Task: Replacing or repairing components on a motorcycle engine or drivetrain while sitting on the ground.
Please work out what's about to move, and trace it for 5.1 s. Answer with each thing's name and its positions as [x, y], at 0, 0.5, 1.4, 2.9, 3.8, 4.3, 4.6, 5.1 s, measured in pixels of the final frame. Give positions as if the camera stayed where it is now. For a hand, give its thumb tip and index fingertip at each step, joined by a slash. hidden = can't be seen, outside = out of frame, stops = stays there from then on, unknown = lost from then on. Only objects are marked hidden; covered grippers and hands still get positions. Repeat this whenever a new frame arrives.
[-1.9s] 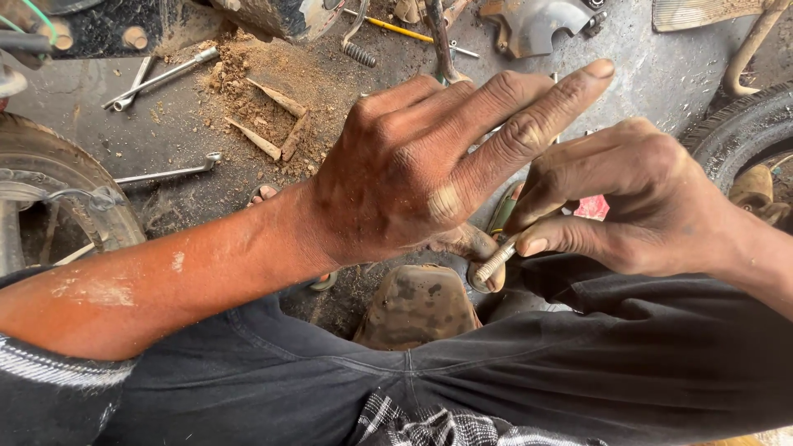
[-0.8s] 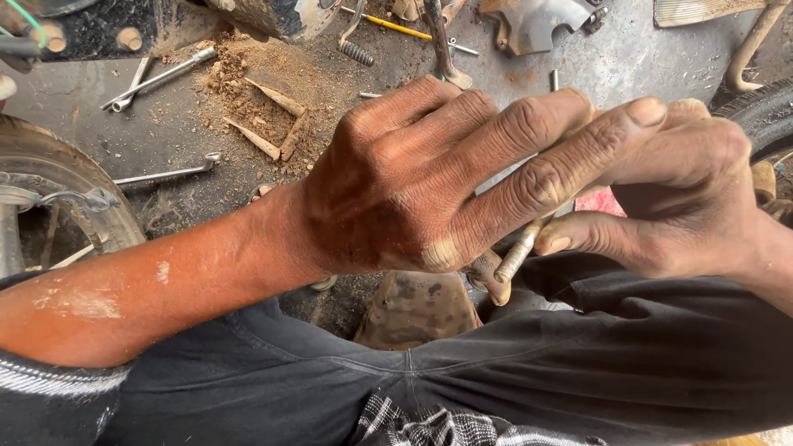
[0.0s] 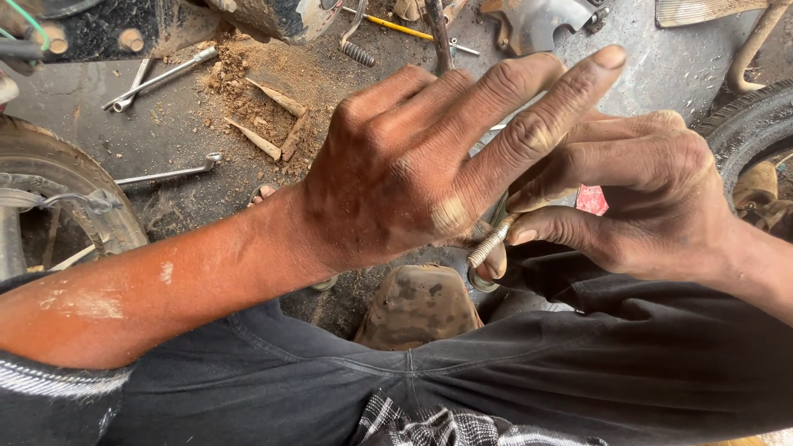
long threaded metal bolt: [498, 235] hidden hidden hidden [507, 176] [522, 184] [522, 188] [505, 213]
left hand: [517, 172]/[581, 92] [529, 212]/[593, 134] [540, 227]/[635, 177] [514, 215]/[569, 95] [513, 215]/[442, 153] [495, 193]/[435, 158] [510, 220]/[443, 160] [524, 270]/[558, 62]
right hand: [513, 242]/[522, 215] [513, 229]/[525, 188] [529, 247]/[536, 222] [544, 179]/[526, 158] [523, 184]/[521, 178] [542, 201]/[541, 174] [528, 213]/[533, 180] [525, 215]/[533, 203]

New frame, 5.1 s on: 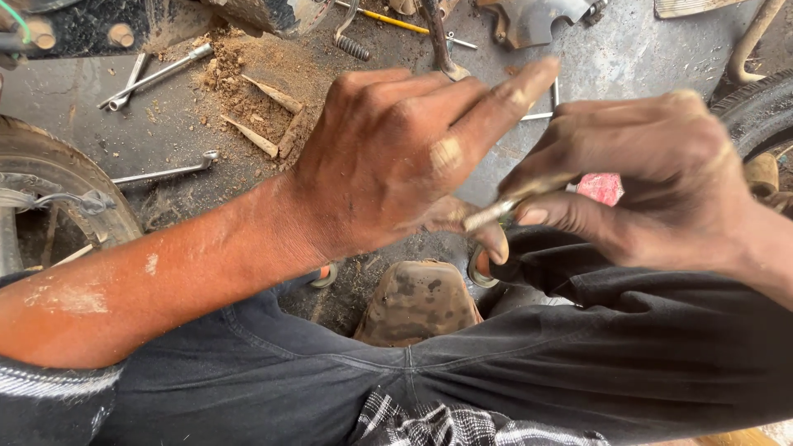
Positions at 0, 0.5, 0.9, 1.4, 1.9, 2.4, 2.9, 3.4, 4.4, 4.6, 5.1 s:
long threaded metal bolt: [503, 208] [492, 225] [499, 218] [510, 219] [525, 214] [502, 217] [480, 232] [489, 226] [494, 214] [488, 220] [495, 207]
left hand: [522, 266]/[555, 54] [545, 205]/[576, 20] [563, 215]/[600, 21] [512, 204]/[551, 66] [468, 277]/[528, 74] [512, 166]/[566, 72] [530, 185]/[575, 73] [511, 216]/[548, 44] [504, 168]/[535, 46] [470, 113]/[504, 43] [492, 209]/[508, 35]
right hand: [523, 210]/[532, 198] [520, 234]/[508, 205] [520, 227]/[515, 200] [529, 230]/[524, 200] [541, 219]/[544, 197] [520, 223]/[508, 198] [513, 227]/[496, 213] [507, 224]/[503, 209] [513, 210]/[502, 188] [525, 186]/[498, 196] [550, 162]/[507, 178]

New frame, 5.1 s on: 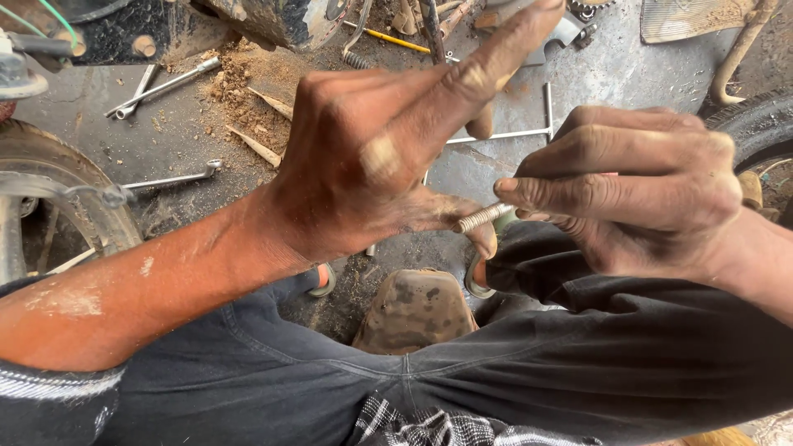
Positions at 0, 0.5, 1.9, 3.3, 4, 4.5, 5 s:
long threaded metal bolt: [496, 212] [539, 174] [534, 161] hidden [542, 70] [475, 162] [439, 164]
left hand: [493, 214]/[510, 49] [478, 251]/[524, 37] [488, 237]/[523, 37] [501, 233]/[603, 271] [276, 36]/outside [292, 30]/outside [308, 50]/[488, 4]
right hand: [548, 170]/[508, 184] [545, 171]/[546, 159] [554, 150]/[561, 143] [519, 225]/[520, 201] [555, 89]/[564, 71] [492, 170]/[506, 162] [437, 178]/[445, 158]

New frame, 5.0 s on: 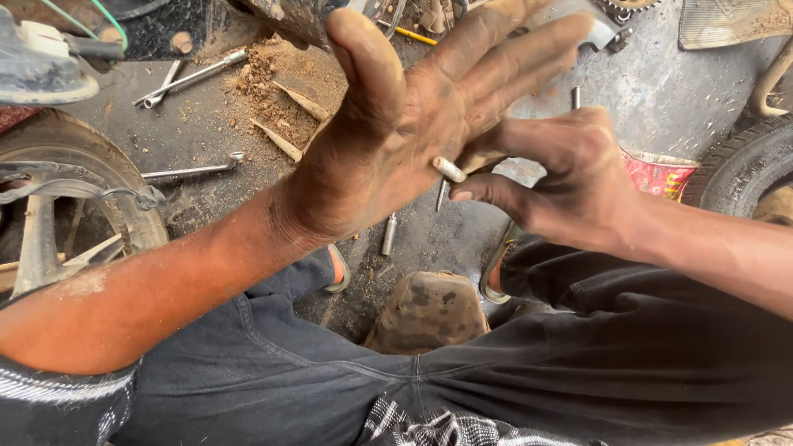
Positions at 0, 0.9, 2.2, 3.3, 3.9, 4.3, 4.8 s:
long threaded metal bolt: [458, 175] [548, 113] [423, 248] [478, 197] [598, 4] [603, 9] [602, 43]
left hand: [332, 58]/[515, 16] [304, 47]/[513, 45] [369, 306]/[449, 61] [494, 146]/[563, 50] [437, 135]/[526, 83] [444, 138]/[531, 92] [498, 243]/[566, 104]
right hand: [456, 189]/[464, 168] [545, 88]/[540, 75] [435, 268]/[435, 257] [480, 201]/[483, 185] [601, 21]/[584, 38] [601, 31]/[593, 45] [609, 34]/[591, 43]

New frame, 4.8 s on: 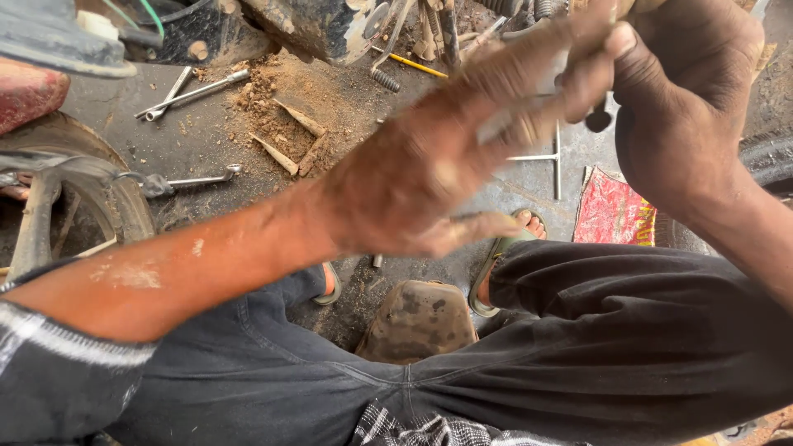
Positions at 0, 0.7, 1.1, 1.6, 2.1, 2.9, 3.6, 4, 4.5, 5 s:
long threaded metal bolt: [607, 50] [521, 128] [509, 139] [508, 132] [523, 97] [550, 77] [512, 108] [506, 113] [499, 113] [541, 90]
left hand: [508, 235]/[580, 96] [475, 119]/outside [474, 118]/outside [452, 106]/outside [420, 71]/outside [447, 62]/outside [478, 189]/[461, 202] [469, 185]/[447, 201] [476, 168]/[469, 176] [374, 48]/[518, 43]
right hand: [614, 41]/[597, 50] [514, 157]/[523, 113] [500, 157]/[517, 126] [500, 148]/[514, 134] [507, 112]/[524, 95] [537, 95]/[558, 72] [497, 137]/[473, 76] [523, 97]/[534, 102] [487, 149]/[481, 131] [506, 124]/[516, 106]

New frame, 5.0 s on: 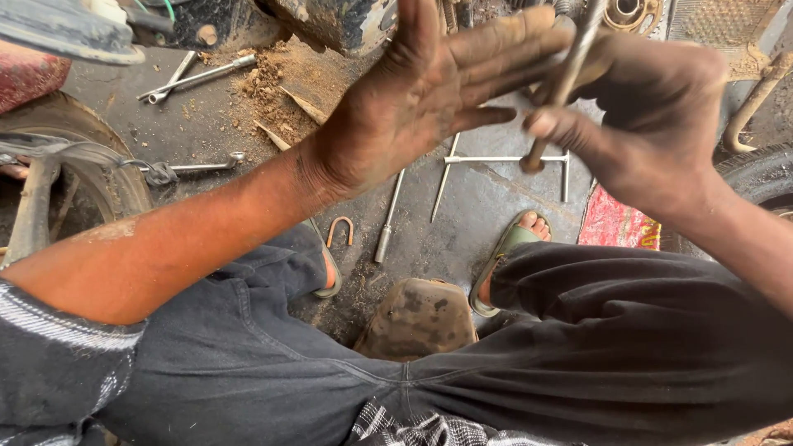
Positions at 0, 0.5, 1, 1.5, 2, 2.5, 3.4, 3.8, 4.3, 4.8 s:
long threaded metal bolt: [566, 81] [455, 162] [401, 192] [432, 180] [432, 177] [455, 138] [452, 145] [464, 156] [472, 157] [411, 193]
left hand: [406, 24]/[545, 32] [383, 17]/outside [425, 11]/outside [407, 30]/[531, 4] [410, 31]/outside [392, 42]/outside [371, 24]/outside [346, 38]/outside [356, 181]/[492, 31] [387, 290]/[460, 48]
right hand: [528, 115]/[538, 97] [448, 210]/[438, 195] [393, 228]/[391, 222] [429, 202]/[448, 205] [430, 205]/[445, 193] [442, 166]/[457, 170] [442, 173]/[457, 174] [456, 188]/[470, 186] [458, 207]/[464, 209] [413, 258]/[418, 252]

